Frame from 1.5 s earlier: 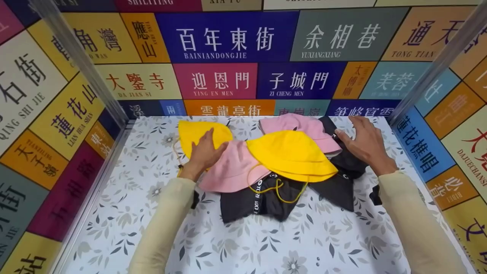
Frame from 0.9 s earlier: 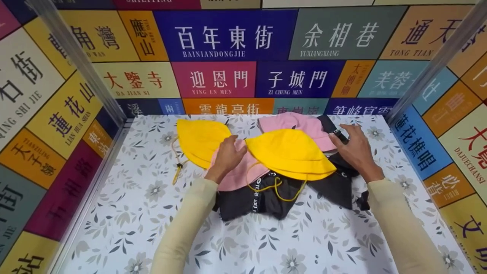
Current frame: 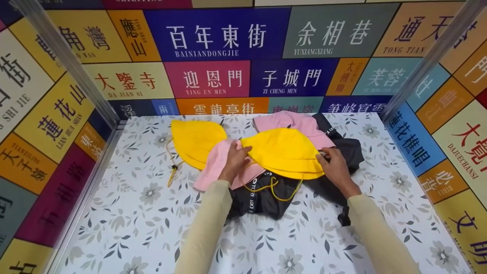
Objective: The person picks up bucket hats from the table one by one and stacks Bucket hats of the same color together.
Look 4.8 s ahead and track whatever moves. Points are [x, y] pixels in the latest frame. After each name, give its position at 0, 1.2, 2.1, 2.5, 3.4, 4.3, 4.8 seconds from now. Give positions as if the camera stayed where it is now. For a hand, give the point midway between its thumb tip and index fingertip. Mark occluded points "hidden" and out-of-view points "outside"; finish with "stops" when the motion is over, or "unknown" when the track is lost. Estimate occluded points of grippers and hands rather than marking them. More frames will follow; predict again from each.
yellow bucket hat: [283, 152] [275, 159] [268, 164] [267, 171] [272, 175] stops
left hand: [248, 141] [245, 151] [236, 167] [235, 175] [232, 180] [213, 166] [198, 155]
right hand: [324, 148] [311, 151] [303, 155] [305, 166] [309, 166] stops

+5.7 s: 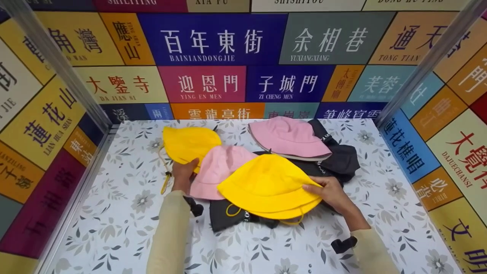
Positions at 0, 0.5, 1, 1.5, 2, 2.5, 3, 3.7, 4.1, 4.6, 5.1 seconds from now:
yellow bucket hat: [270, 186] [270, 186] [271, 187] [270, 187] [270, 187] [270, 187] [268, 186] [282, 194] [287, 202] [273, 205] [270, 205]
yellow bucket hat: [190, 145] [188, 146] [176, 144] [163, 139] [171, 138] [184, 143] [200, 145] [231, 160] [248, 168] [264, 181] [266, 183]
left hand: [198, 155] [191, 156] [177, 150] [165, 146] [174, 144] [192, 149] [209, 156] [240, 172] [256, 181] [273, 192] [276, 196]

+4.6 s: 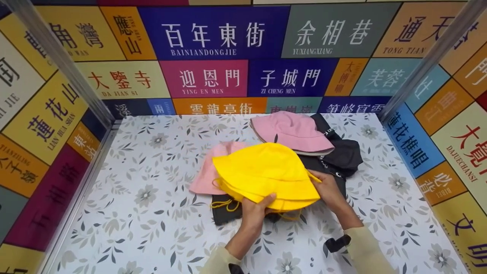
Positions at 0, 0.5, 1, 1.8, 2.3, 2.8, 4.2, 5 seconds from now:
yellow bucket hat: [275, 199] [272, 199] [271, 199] [270, 200] [269, 199] [270, 199] [266, 204] [268, 205]
yellow bucket hat: [266, 175] [268, 178] [268, 179] [267, 179] [267, 179] [268, 179] [265, 185] [267, 188]
left hand: [275, 186] [279, 191] [282, 194] [235, 190] [220, 169] [225, 168] [234, 175] [239, 191]

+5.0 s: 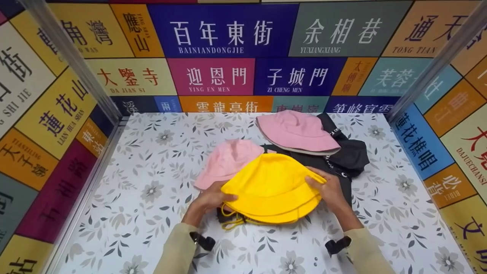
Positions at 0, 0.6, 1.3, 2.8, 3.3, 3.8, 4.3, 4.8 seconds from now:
yellow bucket hat: [272, 204] [267, 204] [251, 204] hidden [141, 185] [143, 183] [141, 180] [141, 180]
yellow bucket hat: [272, 186] [265, 187] [248, 186] hidden [125, 178] [126, 176] stops
left hand: [244, 189] [238, 190] [215, 196] unknown
right hand: [310, 168] [309, 170] [306, 168] [332, 133] [333, 130] [334, 130] [337, 138] [336, 141]

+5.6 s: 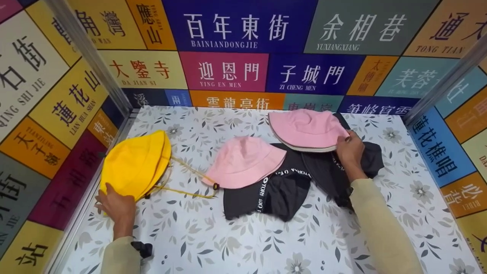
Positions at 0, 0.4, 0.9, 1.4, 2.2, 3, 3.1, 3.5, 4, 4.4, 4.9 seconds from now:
pink bucket hat with white lining: [307, 129] [305, 124] [309, 124] [310, 125] [290, 150] [280, 162] [281, 166] [283, 176] [282, 183] [283, 184] [286, 190]
left hand: [124, 184] [144, 170] [184, 156] [219, 156] [250, 157] [237, 164] [238, 166] [240, 173] [251, 176] [252, 177] [250, 188]
right hand: [348, 130] [343, 121] [345, 118] [342, 115] [329, 130] [328, 156] [325, 160] [316, 168] [313, 175] [314, 177] [317, 178]

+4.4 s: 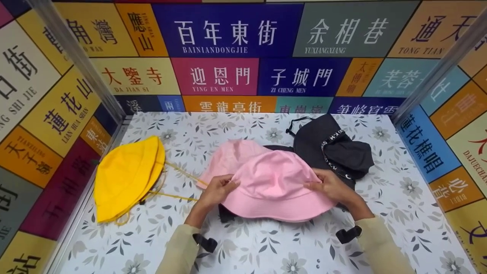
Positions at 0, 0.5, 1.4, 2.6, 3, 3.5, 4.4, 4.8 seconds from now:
pale pink bucket hat: [231, 158] [231, 158] [231, 158] [236, 161] [237, 162] [235, 162] [237, 154] [237, 146]
left hand: [246, 179] [244, 190] [228, 175] [219, 158] [218, 164] [219, 164] [222, 151] [224, 142]

